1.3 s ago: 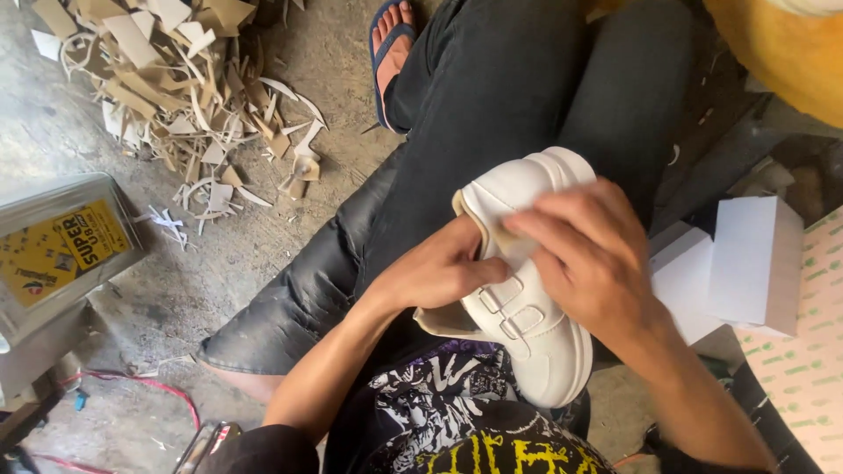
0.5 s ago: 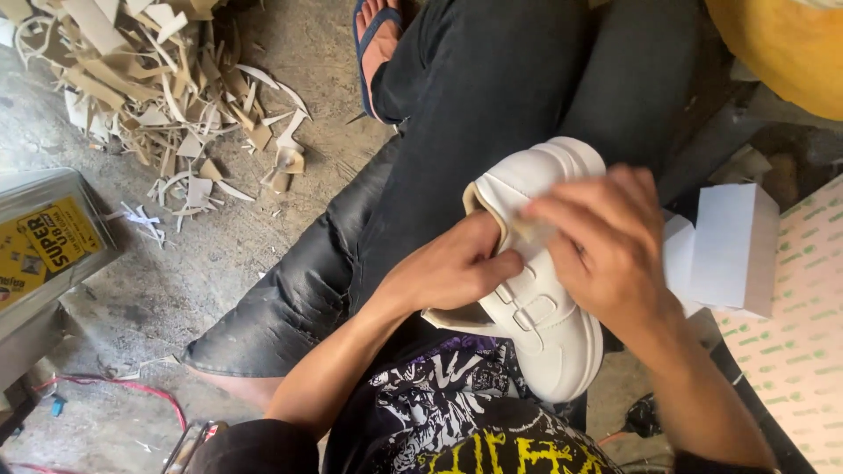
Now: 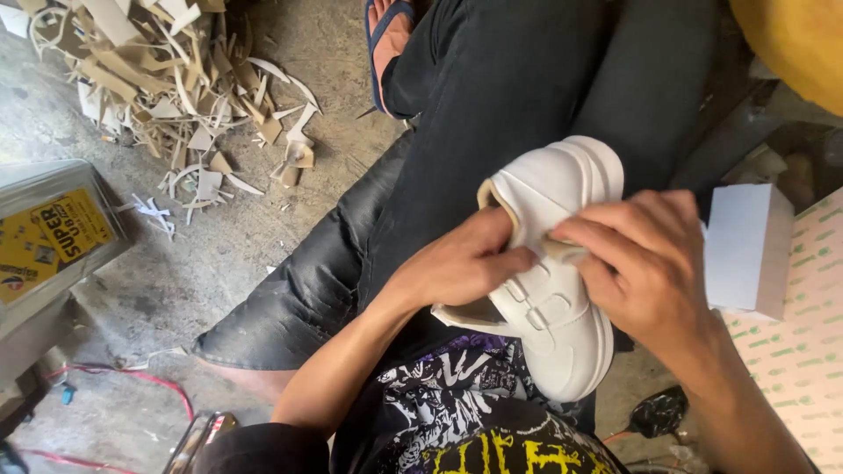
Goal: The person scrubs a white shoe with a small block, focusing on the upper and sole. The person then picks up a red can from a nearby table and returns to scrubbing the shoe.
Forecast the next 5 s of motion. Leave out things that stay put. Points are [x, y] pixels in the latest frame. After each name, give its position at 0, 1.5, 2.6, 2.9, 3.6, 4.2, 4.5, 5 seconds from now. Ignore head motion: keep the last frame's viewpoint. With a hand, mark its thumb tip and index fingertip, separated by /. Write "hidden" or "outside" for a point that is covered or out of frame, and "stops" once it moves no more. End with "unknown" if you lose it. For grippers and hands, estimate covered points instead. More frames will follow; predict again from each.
white sneaker with straps: [553, 274] [546, 275] [533, 259] [541, 257] [540, 251] [531, 248] [520, 252] [536, 238]
small tan scrubbing pad: [564, 248] [548, 178] [541, 231] [617, 283] [631, 281] [567, 286] [559, 299] [548, 320]
left hand: [524, 261]/[510, 262] [516, 246]/[520, 237] [516, 276]/[526, 260] [513, 295]/[532, 259] [508, 303]/[529, 257] [497, 308]/[526, 211] [487, 218]/[503, 227] [489, 197]/[507, 186]
right hand: [572, 222]/[551, 219] [545, 170]/[549, 165] [534, 241]/[539, 233] [595, 286]/[597, 281] [610, 276]/[611, 264] [556, 289]/[550, 276] [510, 248]/[512, 242] [556, 313]/[545, 306]

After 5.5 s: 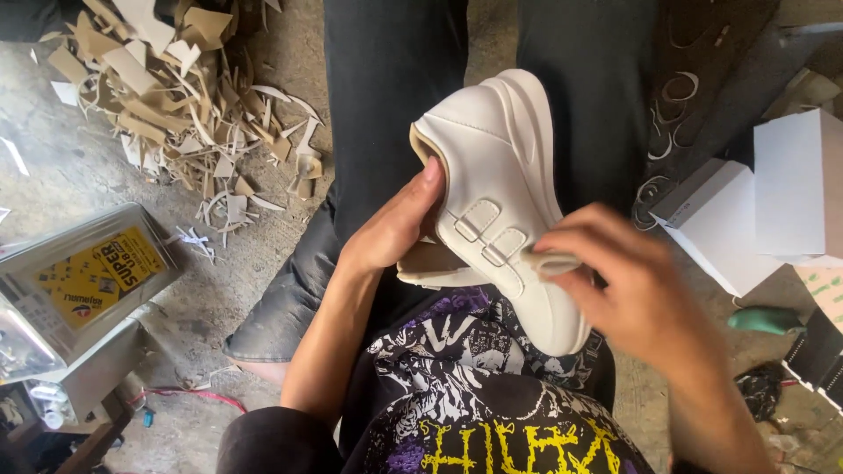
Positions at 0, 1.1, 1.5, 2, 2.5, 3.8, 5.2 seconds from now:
white sneaker with straps: [507, 211] [513, 214] [541, 217] [529, 216] [536, 225] [533, 232] [399, 155]
small tan scrubbing pad: [551, 261] [564, 218] [670, 284] [555, 276] [575, 286] [572, 260] [479, 217]
left hand: [431, 168]/[473, 161] [468, 224]/[482, 202] [530, 322]/[546, 268] [497, 291]/[535, 249] [504, 308]/[543, 276] [503, 308]/[539, 260] [438, 210]/[442, 215]
right hand: [550, 275]/[545, 254] [549, 225]/[551, 215] [650, 293]/[660, 248] [542, 252]/[558, 244] [563, 253]/[580, 249] [550, 241]/[564, 234] [465, 201]/[473, 182]

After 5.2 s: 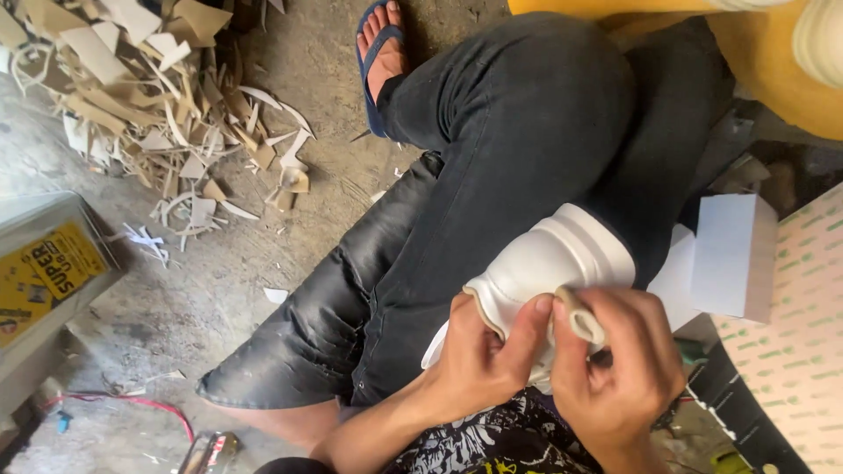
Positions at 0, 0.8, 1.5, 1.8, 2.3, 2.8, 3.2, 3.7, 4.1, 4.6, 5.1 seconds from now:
white sneaker with straps: [543, 270] [554, 294] [533, 266] [533, 260] [556, 293] [609, 314] stops
small tan scrubbing pad: [580, 319] [667, 227] [554, 305] [550, 299] [621, 249] [615, 310] [615, 315] [619, 325] [590, 336] [598, 331] [611, 364]
left hand: [549, 312]/[550, 317] [557, 320]/[558, 335] [536, 304]/[547, 300] [532, 298]/[547, 281] [506, 289]/[490, 260] [607, 320]/[615, 288] [635, 377]/[632, 293] [624, 362]/[627, 313] [600, 360]/[595, 353] [603, 368]/[595, 337] [550, 390]/[609, 389]
right hand: [560, 297]/[575, 283] [645, 230]/[672, 221] [544, 288]/[563, 283] [541, 279]/[558, 273] [626, 259]/[619, 214] [656, 318]/[614, 269] [618, 326]/[647, 308] [612, 340]/[628, 289] [599, 370]/[595, 312] [597, 356]/[592, 319] [631, 364]/[613, 362]

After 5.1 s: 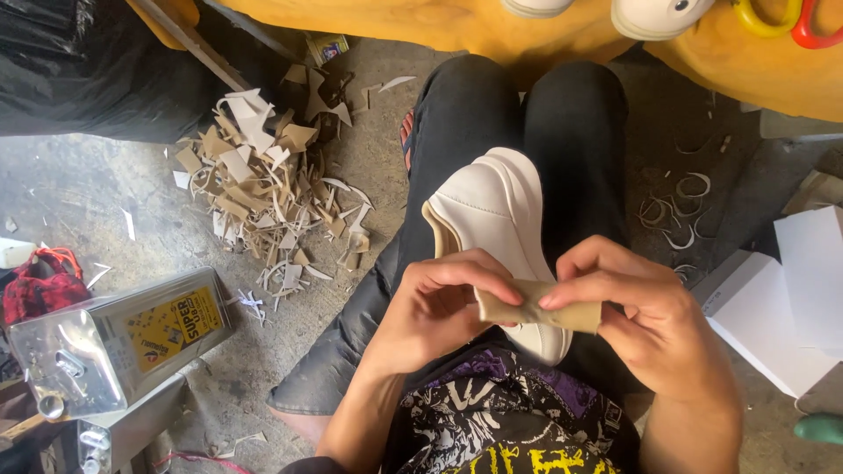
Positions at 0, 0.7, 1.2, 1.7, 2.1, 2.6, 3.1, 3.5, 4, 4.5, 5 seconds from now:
small tan scrubbing pad: [540, 305] [534, 296] [546, 334] [543, 303] [535, 295] [525, 289] [517, 281] [545, 229] [515, 196] [516, 182] [516, 217]
left hand: [483, 326]/[508, 305] [495, 308]/[494, 287] [532, 337]/[529, 329] [527, 343]/[527, 311] [513, 327]/[523, 305] [507, 297]/[500, 278] [502, 290]/[475, 287] [461, 276]/[436, 253] [477, 198]/[485, 200] [482, 213]/[491, 219] [479, 207]/[491, 210]
right hand: [584, 322]/[550, 309] [557, 312]/[566, 271] [555, 335]/[552, 321] [546, 327]/[556, 300] [526, 318]/[544, 299] [518, 304]/[535, 291] [510, 298]/[518, 277] [539, 235]/[544, 208] [500, 203]/[501, 180] [500, 189]/[500, 172] [506, 213]/[508, 196]

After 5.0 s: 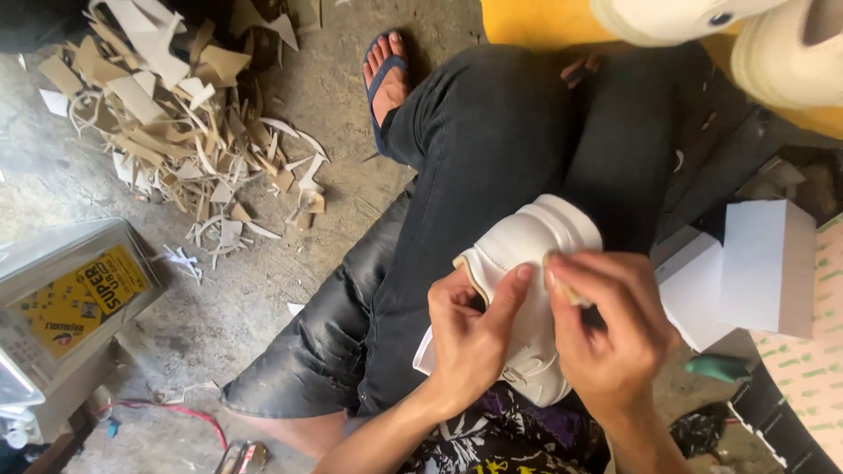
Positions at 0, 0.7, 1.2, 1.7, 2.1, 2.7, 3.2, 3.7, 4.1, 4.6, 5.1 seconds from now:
white sneaker with straps: [533, 292] [530, 296] [530, 297] [518, 315] stops
small tan scrubbing pad: [564, 279] [566, 265] [637, 228] [611, 209] [579, 204] [689, 166] [747, 139] [703, 141] [698, 148] [687, 137] [639, 155]
red-labelled bottle with yellow cap: hidden hidden hidden outside outside [577, 8] [578, 135] [719, 167] [732, 180] [652, 218] [653, 161]
left hand: [528, 274]/[538, 272] [525, 270]/[537, 269] [517, 264]/[521, 275] [468, 266]/[462, 244] outside [563, 36]/outside [560, 121]/[743, 60] [652, 131]/[805, 99] [634, 129]/[796, 102] [580, 146]/[712, 111] [556, 111]/[695, 64]
right hand: [547, 267]/[558, 255] [547, 252]/[554, 240] [640, 226]/[654, 211] [613, 209]/[623, 196] [591, 207]/[591, 185] [697, 165]/[732, 127] [745, 136]/[793, 87] [697, 139]/[730, 93] [698, 141]/[731, 95] [693, 135]/[722, 86] [653, 148]/[672, 108]

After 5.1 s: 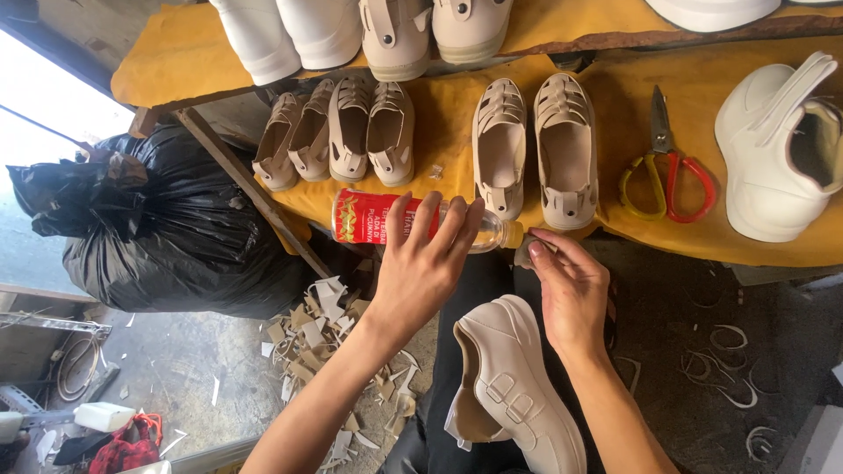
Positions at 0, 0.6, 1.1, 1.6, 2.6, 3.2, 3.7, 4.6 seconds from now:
white sneaker with straps: [514, 384] [514, 384] [514, 384] [514, 384] [517, 377] [515, 359] [525, 353] [520, 347]
small tan scrubbing pad: [527, 252] [547, 230] [545, 261] [549, 262] [563, 285] [589, 365] [558, 366] [543, 349]
red-labelled bottle with yellow cap: [421, 221] [437, 192] [427, 137] [441, 147] [441, 147] hidden hidden hidden
left hand: [456, 231]/[480, 206] [451, 209]/[435, 161] [440, 145]/[408, 114] [448, 193]/[422, 169] [500, 349]/[507, 346] [500, 375]/[512, 385] [529, 368]/[530, 383] [522, 359]/[525, 374]
right hand: [531, 247]/[533, 229] [555, 228]/[557, 212] [555, 261]/[552, 247] [557, 261]/[556, 247] [566, 281]/[566, 266] [597, 374]/[591, 343] [555, 366]/[558, 353] [540, 352]/[541, 342]

